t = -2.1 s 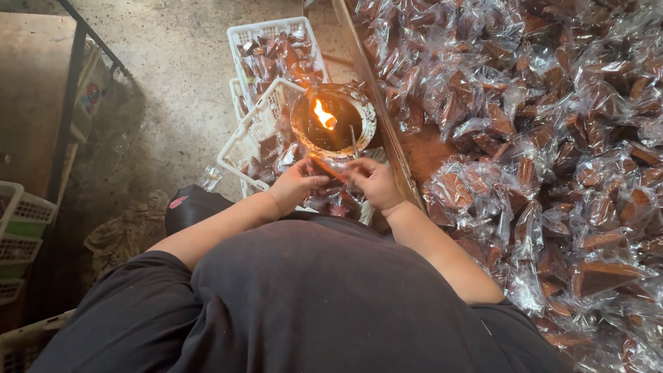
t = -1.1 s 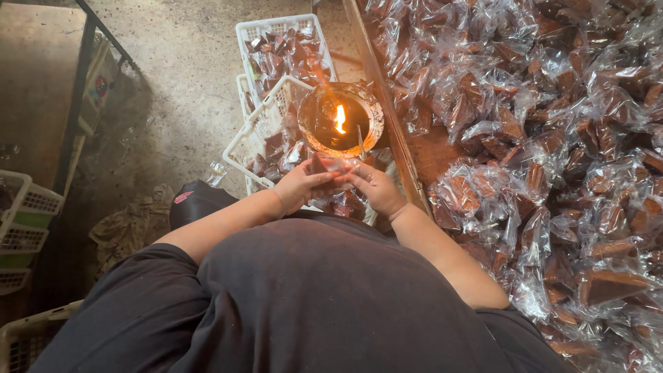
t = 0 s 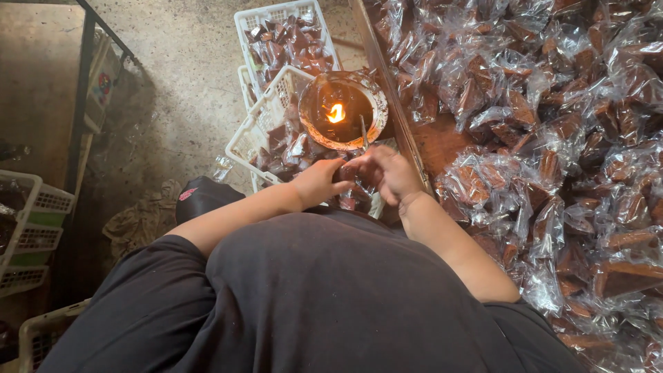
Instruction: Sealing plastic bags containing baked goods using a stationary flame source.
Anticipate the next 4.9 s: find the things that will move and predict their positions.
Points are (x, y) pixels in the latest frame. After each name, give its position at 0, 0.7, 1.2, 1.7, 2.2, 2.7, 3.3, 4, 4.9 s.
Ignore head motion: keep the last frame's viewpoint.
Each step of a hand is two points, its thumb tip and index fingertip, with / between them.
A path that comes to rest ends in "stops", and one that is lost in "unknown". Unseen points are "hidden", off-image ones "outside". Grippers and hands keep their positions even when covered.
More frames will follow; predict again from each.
bagged brown cake slice: (349, 170) (353, 155) (346, 176) hidden hidden hidden hidden hidden hidden
bagged brown cake slice: (495, 122) (495, 122) (495, 122) (495, 122) (482, 126) (470, 129) (348, 169) (348, 178) (358, 168)
left hand: (352, 187)/(347, 169) (363, 160)/(364, 163) (349, 179)/(343, 158) (309, 161)/(304, 155) (318, 171)/(317, 165) (319, 171)/(318, 165) (339, 177)/(336, 156) (345, 191)/(347, 163) (354, 185)/(356, 168)
right hand: (372, 149)/(368, 156) (369, 151)/(361, 149) (351, 170)/(355, 177) (380, 144)/(380, 136) (453, 125)/(470, 117) (463, 123)/(466, 124) (359, 163)/(375, 129) (352, 165)/(354, 173) (366, 150)/(367, 154)

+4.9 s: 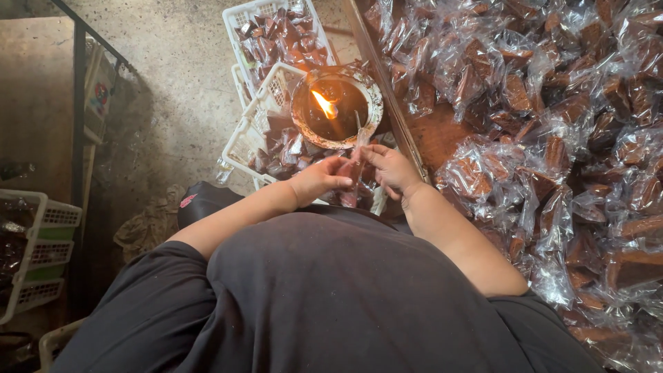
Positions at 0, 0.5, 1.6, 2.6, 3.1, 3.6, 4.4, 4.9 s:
bagged brown cake slice: (351, 171) (306, 176) hidden hidden hidden hidden hidden hidden
bagged brown cake slice: hidden hidden hidden (506, 93) (423, 115) (339, 163) (348, 175) (351, 171)
left hand: (353, 183)/(354, 166) (314, 170)/(309, 171) (228, 212)/(211, 203) (227, 209)/(208, 202) (292, 163)/(282, 126) (343, 174)/(339, 160) (333, 175)/(328, 178) (353, 193)/(342, 183)
right hand: (361, 149)/(363, 153) (356, 155)/(360, 165) (419, 75)/(456, 55) (508, 91)/(520, 89) (423, 124)/(432, 131) (353, 177)/(358, 167) (359, 162)/(357, 153) (370, 142)/(371, 156)

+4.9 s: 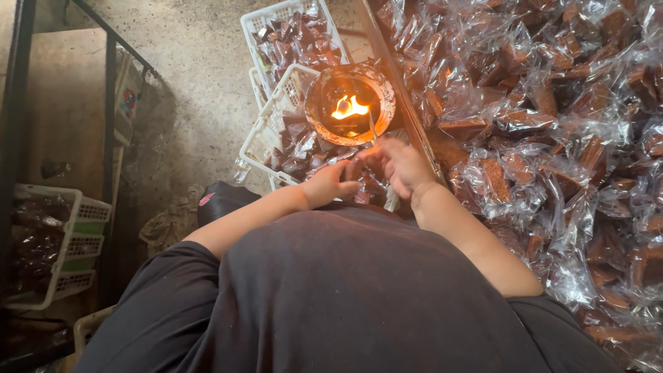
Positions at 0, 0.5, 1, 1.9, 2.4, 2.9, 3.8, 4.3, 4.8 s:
bagged brown cake slice: (357, 166) (346, 154) (344, 165) hidden hidden hidden hidden hidden hidden
bagged brown cake slice: (462, 128) (462, 128) (462, 128) (357, 161) (352, 162) (363, 158) (356, 146) (361, 175) hidden
left hand: (361, 188)/(350, 178) (349, 144)/(357, 154) (353, 173)/(346, 148) (345, 173)/(341, 155) (343, 164)/(339, 157) (362, 179)/(350, 173) (360, 158)/(360, 159) (356, 167)/(356, 164) (341, 166)/(339, 159)
right hand: (376, 136)/(377, 150) (391, 133)/(387, 132) (356, 168)/(362, 174) (374, 150)/(378, 147) (358, 171)/(363, 164) (390, 135)/(388, 136) (376, 140)/(369, 137) (366, 151)/(374, 157) (425, 125)/(450, 99)

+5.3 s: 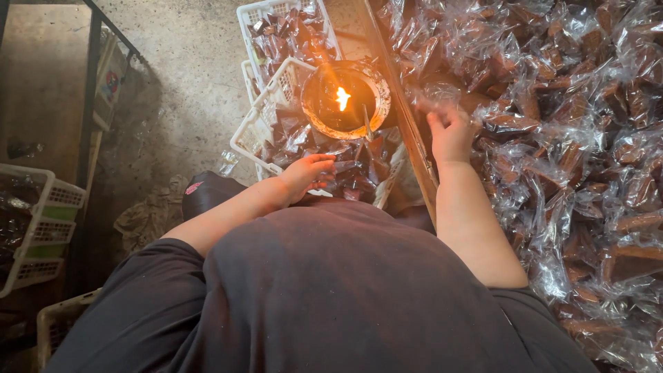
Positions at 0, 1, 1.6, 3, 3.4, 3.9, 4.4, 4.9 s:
bagged brown cake slice: (443, 108) (345, 163) (346, 148) hidden hidden hidden hidden hidden
bagged brown cake slice: hidden (441, 107) (441, 107) (441, 107) (444, 114) (349, 149) (346, 153) (342, 132)
left hand: (333, 163)/(334, 158) (337, 159)/(334, 157) (357, 162)/(356, 158) (313, 159)/(311, 149) (335, 162)/(337, 151) (343, 168)/(339, 147) (331, 148)/(331, 142) (350, 150)/(344, 152)
right hand: (429, 117)/(440, 119) (350, 170)/(352, 157) (388, 127)/(387, 125) (425, 128)/(463, 109) (417, 120)/(432, 116) (378, 130)/(379, 119) (357, 153)/(361, 154) (398, 118)/(398, 118)

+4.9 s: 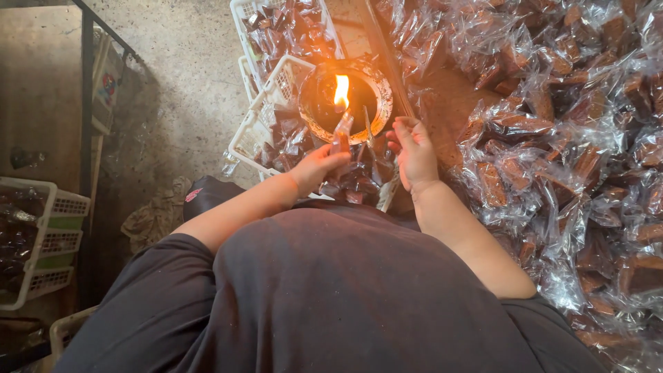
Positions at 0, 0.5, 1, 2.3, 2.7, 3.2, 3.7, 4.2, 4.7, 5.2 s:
bagged brown cake slice: (341, 140) (357, 167) (349, 186) hidden hidden hidden hidden hidden hidden hidden
bagged brown cake slice: hidden hidden hidden (348, 161) (347, 165) (344, 165) (340, 152) (355, 165) (348, 179) hidden
bagged brown cake slice: (520, 124) (520, 124) (520, 124) (520, 124) (520, 124) (520, 124) (520, 124) (520, 124) (520, 124) (498, 117)
left hand: (350, 157)/(345, 158) (366, 176)/(363, 176) (347, 170)/(349, 162) (331, 161)/(327, 145) (334, 159)/(332, 156) (329, 152)/(324, 155) (347, 154)/(344, 164) (364, 169)/(362, 169) (342, 166)/(342, 167) (313, 167)/(303, 157)
right hand: (400, 122)/(400, 121) (365, 149)/(365, 151) (357, 152)/(363, 154) (377, 141)/(378, 124) (355, 157)/(368, 122) (357, 164)/(364, 163) (401, 123)/(396, 130) (362, 149)/(363, 150) (354, 165)/(357, 170) (484, 135)/(515, 106)

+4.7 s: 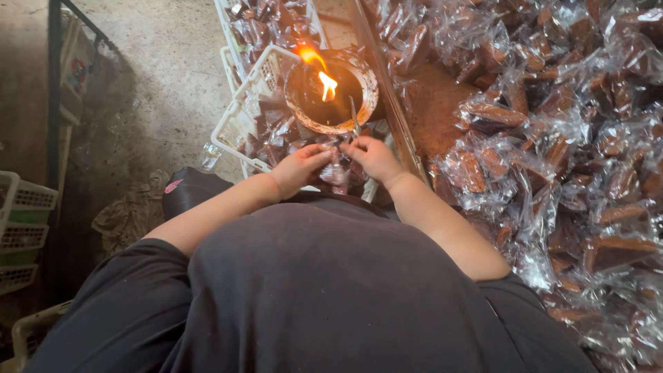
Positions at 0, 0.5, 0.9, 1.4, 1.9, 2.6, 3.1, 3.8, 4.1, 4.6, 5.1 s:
bagged brown cake slice: (494, 115) (483, 108) (401, 118) (324, 145) (325, 156) (332, 151) (328, 124) (341, 153) (331, 162) hidden hidden
bagged brown cake slice: hidden hidden hidden (460, 109) (460, 109) (460, 109) (460, 109) (460, 109) (460, 109) (460, 109) (384, 115)
left hand: (332, 155)/(332, 156) (303, 156)/(292, 146) (310, 137)/(335, 159) (323, 155)/(317, 134) (324, 152)/(322, 148) (320, 145)/(314, 139) (337, 145)/(333, 144) (336, 167)/(337, 139) (336, 169)/(328, 142) (328, 160)/(327, 148) (331, 162)/(321, 124)
right hand: (345, 154)/(347, 159) (469, 127)/(498, 100) (399, 110)/(402, 102) (342, 157)/(348, 152) (334, 161)/(332, 159) (346, 148)/(349, 150) (383, 116)/(378, 119) (351, 131)/(357, 134) (335, 154)/(346, 169) (423, 121)/(437, 97) (376, 123)/(384, 111)

